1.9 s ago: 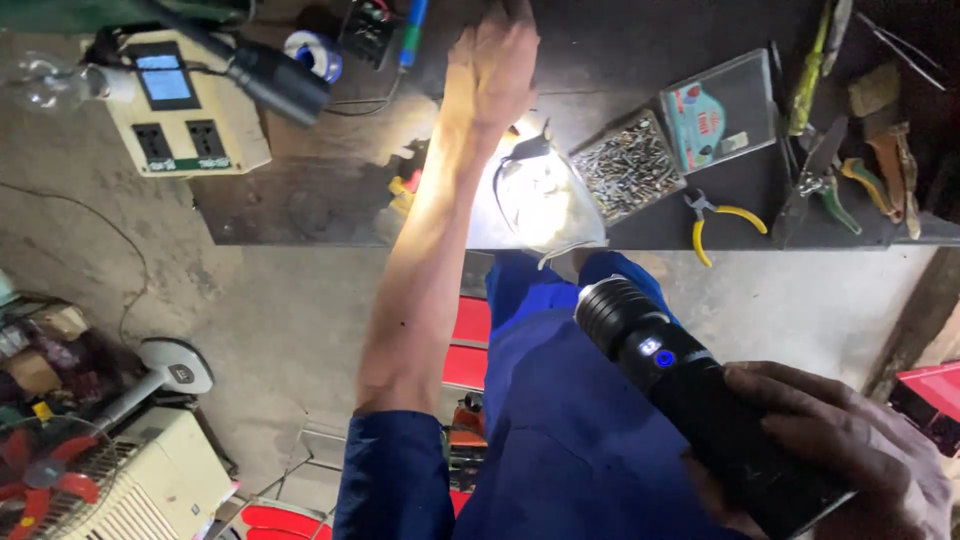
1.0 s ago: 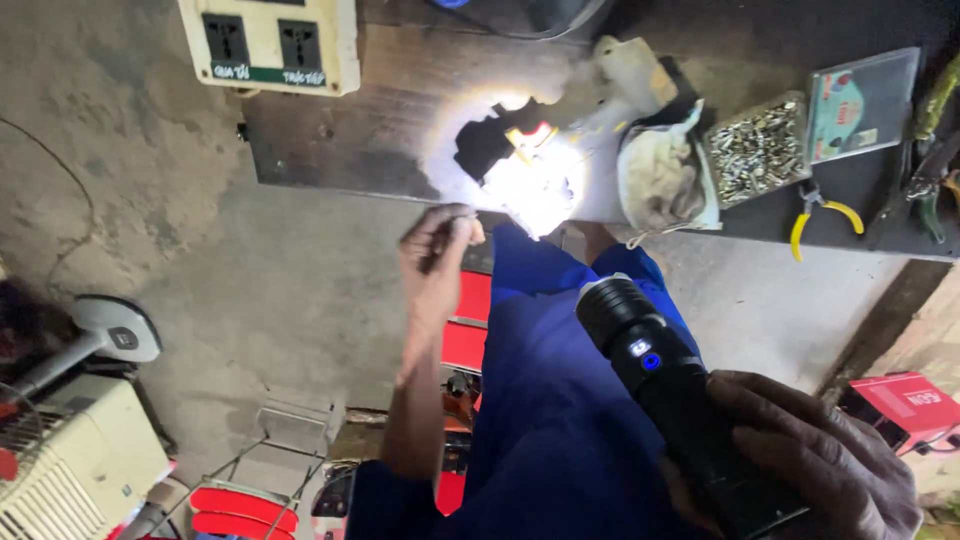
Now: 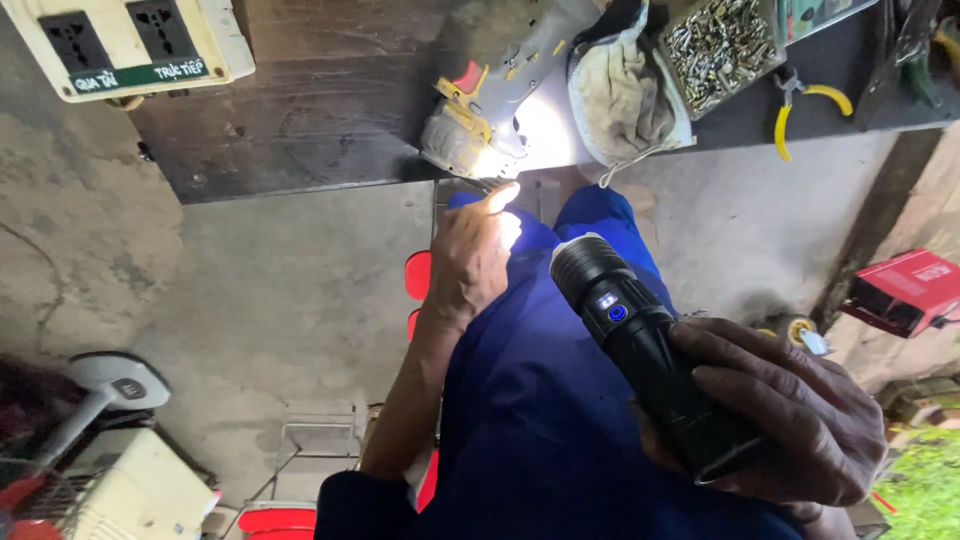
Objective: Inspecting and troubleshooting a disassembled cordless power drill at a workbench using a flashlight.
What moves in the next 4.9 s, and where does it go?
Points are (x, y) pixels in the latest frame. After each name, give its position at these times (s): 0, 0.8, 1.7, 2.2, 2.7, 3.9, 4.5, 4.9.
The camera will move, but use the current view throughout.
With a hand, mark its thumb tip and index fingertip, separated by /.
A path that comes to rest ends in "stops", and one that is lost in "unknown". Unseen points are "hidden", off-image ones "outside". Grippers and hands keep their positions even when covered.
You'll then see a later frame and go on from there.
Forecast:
black flashlight: (648, 357) (686, 348) (678, 349) (685, 346) (715, 335) (834, 329) (873, 300) (955, 281)
yellow and grey cordless drill body: (502, 90) (502, 90) (502, 90) (502, 90) (502, 90) (471, 30) (497, 44) (501, 48)
grey cloth face mask: (627, 98) (627, 98) (627, 98) (627, 98) (627, 98) (627, 98) (627, 98) (618, 145)
small dark metal tool: (483, 189) (475, 207) (472, 212) (481, 224) (478, 220) hidden hidden hidden
left hand: (496, 223)/(507, 239) (482, 206)/(485, 199) (493, 205)/(490, 199) (493, 197)/(493, 197) (499, 206)/(474, 192) (433, 17)/outside (471, 16)/outside (611, 204)/(632, 159)
right hand: (637, 408)/(705, 365) (675, 420)/(740, 360) (675, 426)/(742, 365) (676, 413)/(742, 359) (703, 403)/(780, 355) (798, 381)/(922, 349) (844, 341)/(951, 321) (915, 327)/outside

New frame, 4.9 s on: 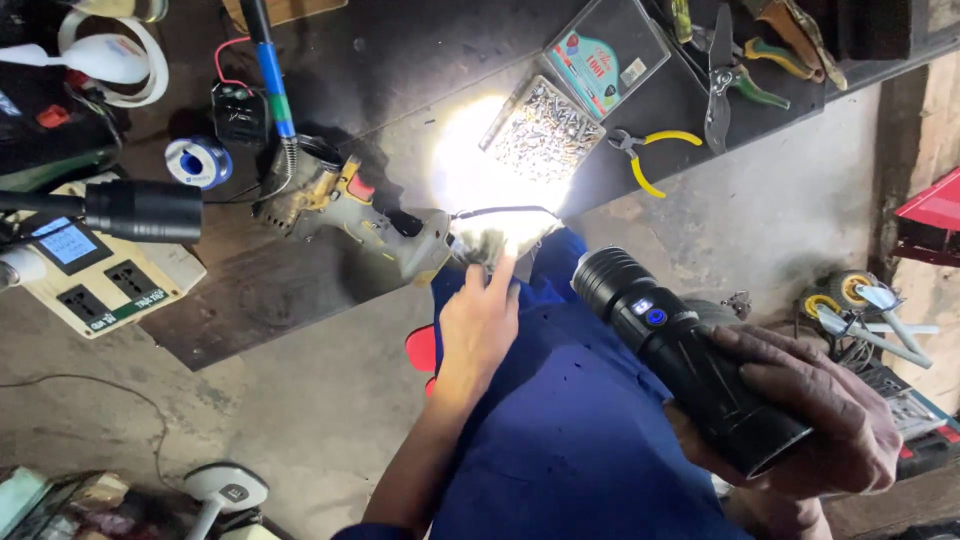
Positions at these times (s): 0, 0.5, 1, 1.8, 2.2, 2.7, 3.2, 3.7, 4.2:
black flashlight: (687, 357) (796, 326) (789, 299) (767, 286) (749, 298) (718, 320) (806, 281) (802, 291) (772, 308)
grey cloth face mask: (498, 237) (514, 119) outside stops
small dark metal tool: hidden hidden hidden (524, 181) (504, 177) (498, 186) (507, 188) (515, 189) (524, 190)
left hand: (510, 286)/(509, 248) (482, 138)/(468, 171) (538, 59)/(543, 61) (534, 196)/(546, 155) (527, 185)/(516, 141) (536, 198)/(514, 164) (536, 180)/(515, 151) (512, 174)/(502, 135) (543, 187)/(548, 199)
right hand: (664, 404)/(745, 370) (780, 414)/(895, 331) (779, 372)/(860, 303) (764, 380)/(844, 270) (742, 359)/(797, 326) (744, 409)/(759, 331) (776, 361)/(881, 307) (795, 381)/(913, 291) (784, 395)/(859, 319)

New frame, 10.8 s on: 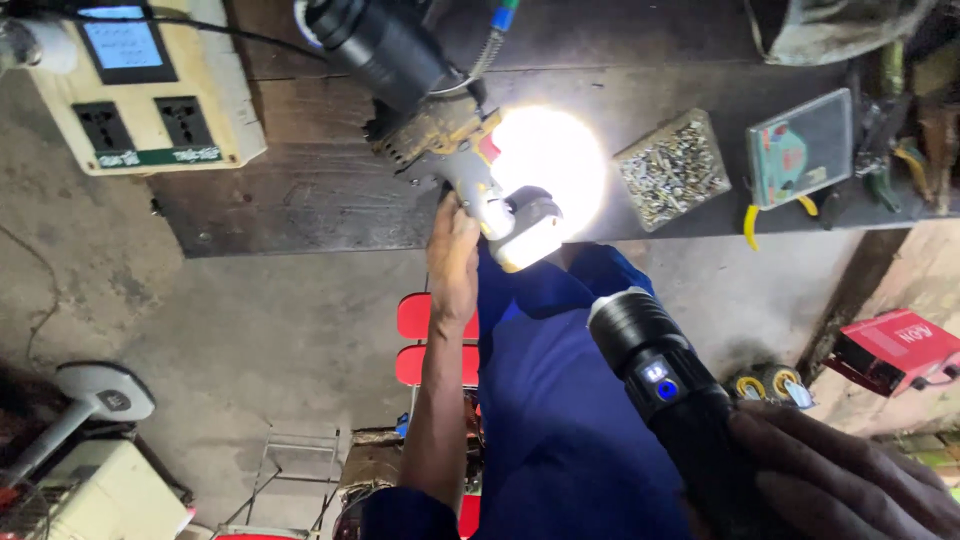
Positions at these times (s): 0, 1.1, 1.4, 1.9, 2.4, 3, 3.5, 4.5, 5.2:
black flashlight: (687, 420) (651, 257) (619, 217) (602, 195) (614, 185) (599, 183) stops
yellow and grey cordless drill body: (473, 172) (473, 173) (473, 173) (485, 168) (504, 173) (454, 177) (446, 225) (434, 247) (455, 224)
left hand: (473, 212)/(481, 181) (646, 245)/(635, 228) (585, 259)/(586, 197) (541, 182)/(522, 192) (565, 184)/(541, 202) (492, 218)/(468, 220) (474, 257)/(464, 236) (460, 325)/(454, 271) (444, 234)/(496, 235)
right hand: (751, 536)/(754, 477) (624, 324)/(667, 274) (617, 264)/(642, 255) (632, 248)/(626, 229) (647, 244)/(631, 224) (595, 283)/(610, 278) (480, 302)/(501, 248) (525, 326)/(520, 283) (591, 229)/(624, 211)

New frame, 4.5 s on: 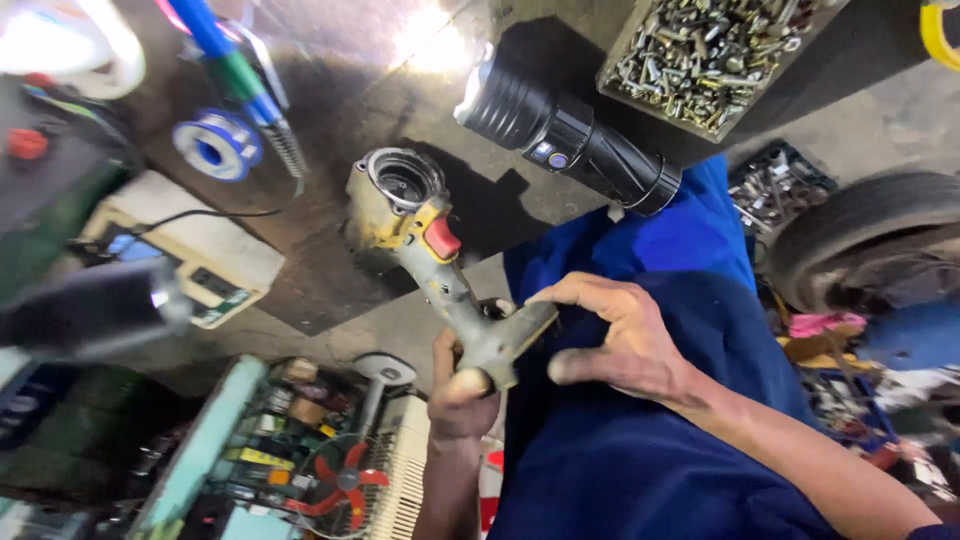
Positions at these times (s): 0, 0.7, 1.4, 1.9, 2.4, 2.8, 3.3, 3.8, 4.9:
yellow and grey cordless drill body: (447, 285) (424, 285) (421, 301) (455, 330) (453, 322) (411, 352) (402, 378) (414, 340) (370, 424)
left hand: (497, 363)/(473, 304) (380, 341)/(464, 285) (339, 335)/(457, 301) (376, 348)/(494, 316) (374, 355)/(484, 312) (487, 395)/(315, 384) (471, 391)/(347, 396) (494, 397)/(337, 351) (437, 455)/(333, 387)
right hand: (537, 377)/(532, 309) (581, 222)/(616, 181) (618, 214)/(409, 276) (635, 247)/(381, 386) (555, 206)/(399, 368) (491, 209)/(318, 367) (450, 272)/(304, 404) (547, 247)/(414, 247) (386, 505)/(334, 364)

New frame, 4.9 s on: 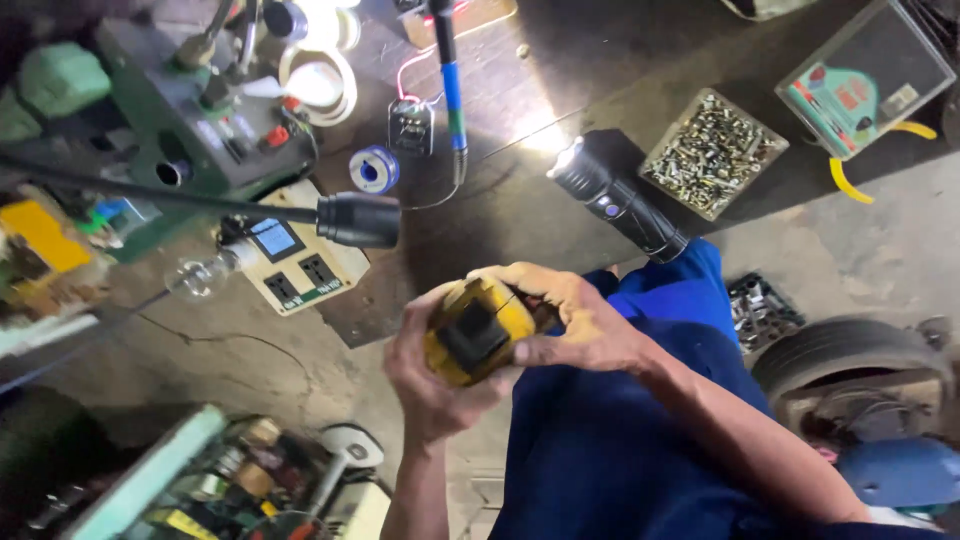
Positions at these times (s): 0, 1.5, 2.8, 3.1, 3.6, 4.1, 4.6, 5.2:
yellow and grey cordless drill body: (480, 327) (468, 326) (561, 290) (577, 294) (581, 304) (563, 306) (590, 288) (600, 288)
left hand: (517, 361)/(461, 298) (512, 358)/(443, 299) (606, 325)/(570, 258) (590, 318)/(570, 276) (596, 333)/(573, 288) (583, 360)/(540, 283) (585, 319)/(549, 272) (597, 331)/(548, 271)
right hand: (504, 352)/(471, 278) (382, 271)/(364, 198) (587, 297)/(559, 284) (592, 307)/(565, 295) (592, 318)/(569, 299) (589, 308)/(559, 286) (667, 245)/(609, 224) (661, 209)/(621, 245)

